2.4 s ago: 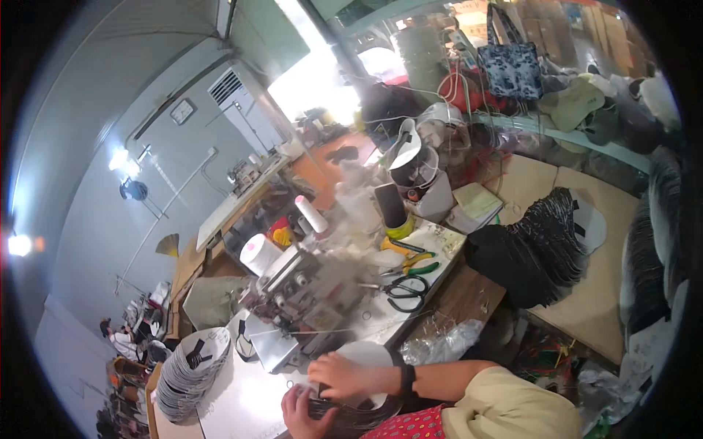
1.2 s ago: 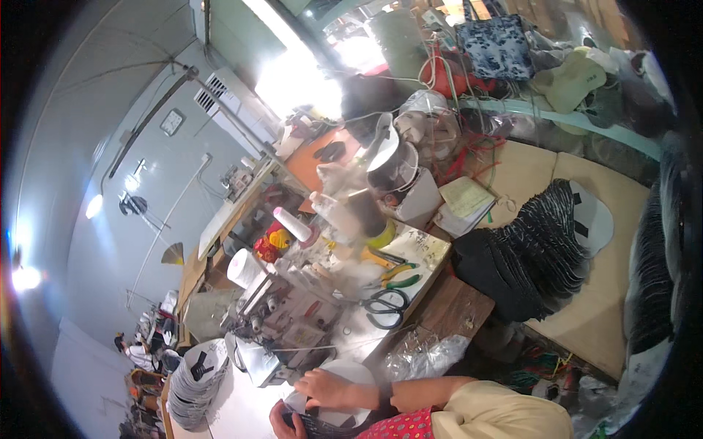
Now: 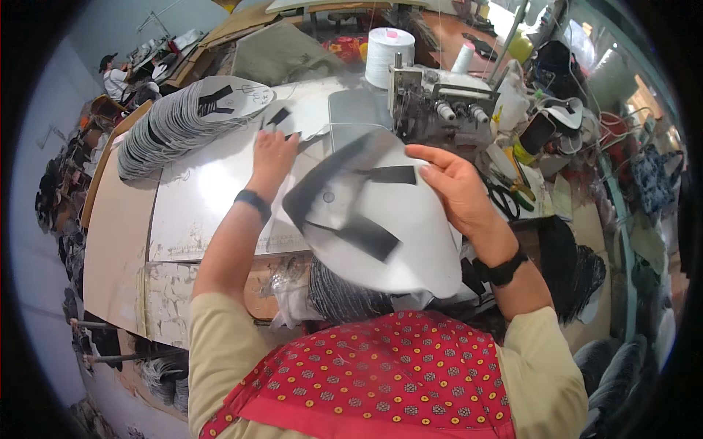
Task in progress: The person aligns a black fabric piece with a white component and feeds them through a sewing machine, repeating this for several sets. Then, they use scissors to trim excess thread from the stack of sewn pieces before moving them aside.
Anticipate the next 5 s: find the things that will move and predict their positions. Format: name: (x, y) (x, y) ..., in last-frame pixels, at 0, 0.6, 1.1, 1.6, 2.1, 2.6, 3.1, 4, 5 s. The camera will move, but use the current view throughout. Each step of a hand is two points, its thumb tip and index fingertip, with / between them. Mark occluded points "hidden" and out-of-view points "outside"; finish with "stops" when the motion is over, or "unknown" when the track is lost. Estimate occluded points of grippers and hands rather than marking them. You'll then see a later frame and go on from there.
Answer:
black and white fabric piece: (292, 116) (274, 158) (274, 158) (274, 158) (274, 158) (274, 158) (274, 158) (274, 158) hidden
black and white fabric piece: (379, 214) (364, 148) (350, 132) (360, 129) (385, 95) (361, 153) (348, 131) (360, 107) (269, 180)
left hand: (289, 147)/(293, 137) (331, 103)/(345, 111) (308, 125)/(312, 135) (347, 182)/(369, 169) (344, 142)/(347, 108) (317, 129)/(335, 140) (304, 124)/(307, 137) (336, 130)/(288, 103) (268, 203)/(267, 183)
right hand: (421, 168)/(407, 150) (398, 149)/(396, 152) (386, 182)/(388, 165) (398, 183)/(398, 171) (383, 166)/(386, 155) (407, 213)/(396, 200) (394, 176)/(394, 163) (400, 231)/(405, 216) (386, 226)/(387, 220)

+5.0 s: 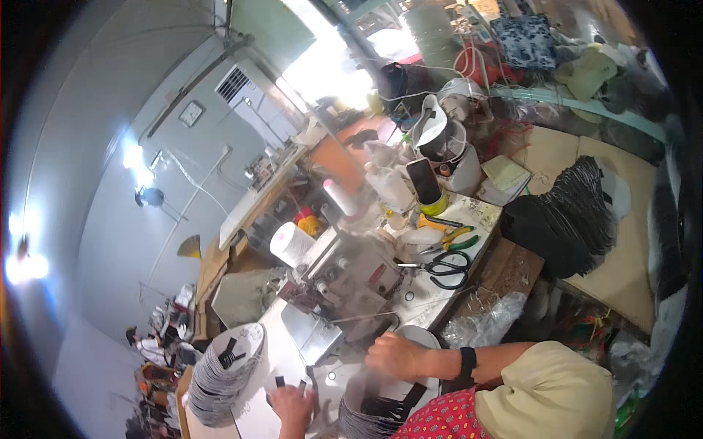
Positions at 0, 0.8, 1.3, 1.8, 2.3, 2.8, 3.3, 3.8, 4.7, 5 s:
black and white fabric piece: (288, 390) (255, 391) (255, 391) (255, 391) (255, 391) (255, 391) (255, 391) (255, 391) (255, 391) hidden
black and white fabric piece: (401, 379) (333, 374) (300, 338) (303, 352) (291, 331) (302, 334) (292, 340) (299, 353) (336, 384) (293, 378)
left hand: (307, 399)/(296, 388) (314, 383)/(312, 379) (275, 332)/(281, 332) (327, 366)/(336, 361) (305, 359)/(287, 347) (312, 350)/(310, 339) (268, 338)/(279, 338) (323, 368)/(340, 369) (313, 392)/(307, 377) (318, 395)/(310, 396)
right hand: (378, 368)/(376, 364) (341, 335)/(337, 330) (341, 337)/(341, 334) (348, 336)/(337, 331) (334, 354)/(327, 347) (357, 351)/(349, 347) (347, 354)/(340, 350) (356, 335)/(351, 326) (385, 367)/(385, 362) (374, 375)/(376, 369)

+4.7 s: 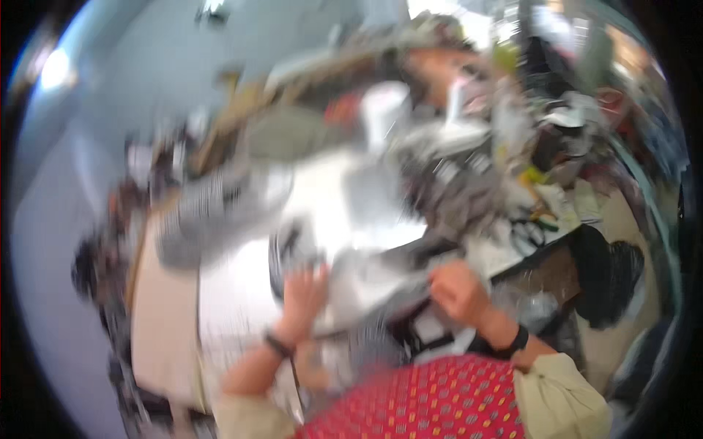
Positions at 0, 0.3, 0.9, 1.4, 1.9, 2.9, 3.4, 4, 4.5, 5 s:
black and white fabric piece: (357, 280) (310, 251) (298, 247) stops
black and white fabric piece: (423, 324) (423, 324) (423, 324) (423, 324) (423, 324) (423, 324) (423, 324) (426, 263) (381, 215) (365, 223)
left hand: (319, 277)/(323, 256) (324, 283)/(314, 280) (304, 287)/(291, 290) (314, 281)/(299, 284) (307, 296)/(294, 296) unknown
right hand: (436, 289)/(439, 284) (414, 292)/(419, 285) (367, 291)/(375, 281) (366, 291)/(371, 282) (381, 289)/(387, 282) (421, 275)/(440, 274) (412, 287)/(433, 283) (470, 215)/(483, 211) (418, 213)/(415, 212) (417, 242)/(414, 225)

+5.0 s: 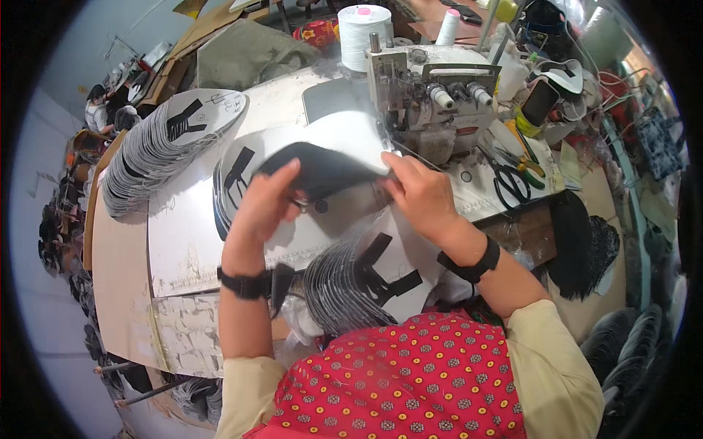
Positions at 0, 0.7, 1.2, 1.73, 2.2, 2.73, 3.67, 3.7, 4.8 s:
black and white fabric piece: (327, 154) (360, 106) (357, 163) (316, 132) (317, 146) (276, 131) (244, 173) stops
black and white fabric piece: (393, 267) (393, 267) (393, 267) (393, 267) (393, 267) (407, 278) (386, 234) (374, 232) (328, 150)
left hand: (292, 160)/(305, 188) (316, 157)/(309, 126) (321, 144)/(326, 148) (272, 124)/(276, 137) (355, 197)/(358, 195) (278, 160)/(296, 137) (323, 209)/(338, 206) (310, 193)/(327, 198) (365, 199)/(375, 175)
right hand: (389, 180)/(387, 160) (380, 180)/(381, 169) (410, 207)/(397, 195) (383, 185)/(380, 173) (400, 197)/(399, 180) (455, 243)/(454, 233) (437, 170)/(428, 160) (417, 170)/(403, 160) (393, 184)/(388, 169)

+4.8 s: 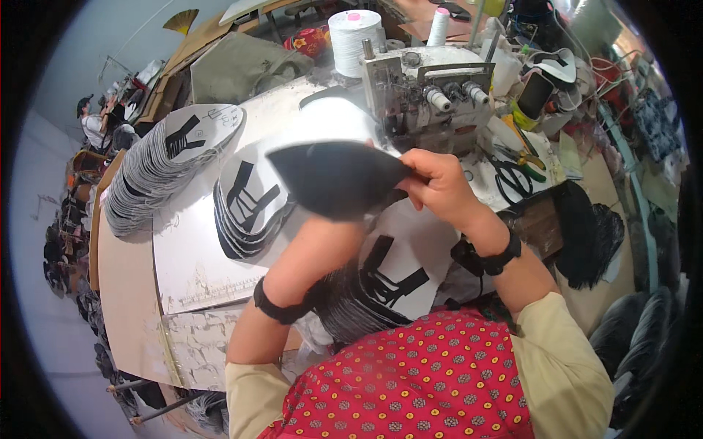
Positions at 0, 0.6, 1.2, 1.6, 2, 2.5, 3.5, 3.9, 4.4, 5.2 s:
black and white fabric piece: (335, 159) (376, 88) (348, 145) (337, 161) (311, 128) (254, 156) (243, 191) stops
black and white fabric piece: (401, 263) (401, 263) (401, 263) (401, 263) (401, 263) (452, 243) (327, 162) (335, 159) (370, 92) (320, 134)
left hand: (373, 205)/(381, 181) (345, 174)/(333, 130) (280, 131)/(307, 121) (295, 169)/(304, 184) (326, 157)/(298, 142) (279, 183)/(284, 172) (298, 161)/(307, 176) (356, 191)/(371, 179) (341, 171)/(327, 124) (272, 131)/(282, 133)
right hand: (399, 189)/(394, 174) (391, 182)/(390, 169) (405, 206)/(396, 199) (400, 182)/(393, 166) (408, 224)/(407, 196) (517, 202)/(530, 194) (394, 190)/(388, 169) (395, 189)/(394, 177) (385, 177)/(387, 168) (388, 186)/(384, 180)

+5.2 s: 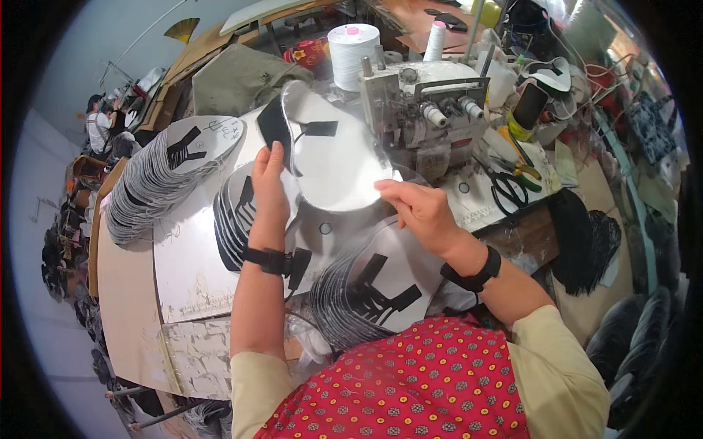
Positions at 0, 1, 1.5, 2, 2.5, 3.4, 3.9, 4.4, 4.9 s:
black and white fabric piece: (324, 148) (287, 141) (247, 197) (247, 197) (247, 197) (247, 197) (247, 197) (247, 197) hidden
black and white fabric piece: (393, 280) (396, 275) (353, 163) (325, 156) (329, 162) (343, 188) (329, 172) (323, 133) (274, 174)
black and white fabric piece: hidden hidden (383, 278) (383, 278) (383, 278) (383, 278) (383, 278) (383, 278) (411, 244)
left hand: (276, 144)/(285, 146) (295, 165)/(312, 145) (312, 196)/(315, 199) (288, 145)/(294, 158) (346, 204)/(362, 192) (299, 167)/(316, 171) (286, 168)/(294, 186) (322, 155)/(283, 140) (290, 210)/(292, 194)
right hand: (389, 199)/(385, 192) (442, 259)/(436, 256) (414, 177)/(400, 172) (384, 211)/(382, 192) (392, 197)/(395, 190) (422, 223)/(405, 220) (400, 194)/(398, 184) (391, 247)/(376, 219) (461, 186)/(465, 179)

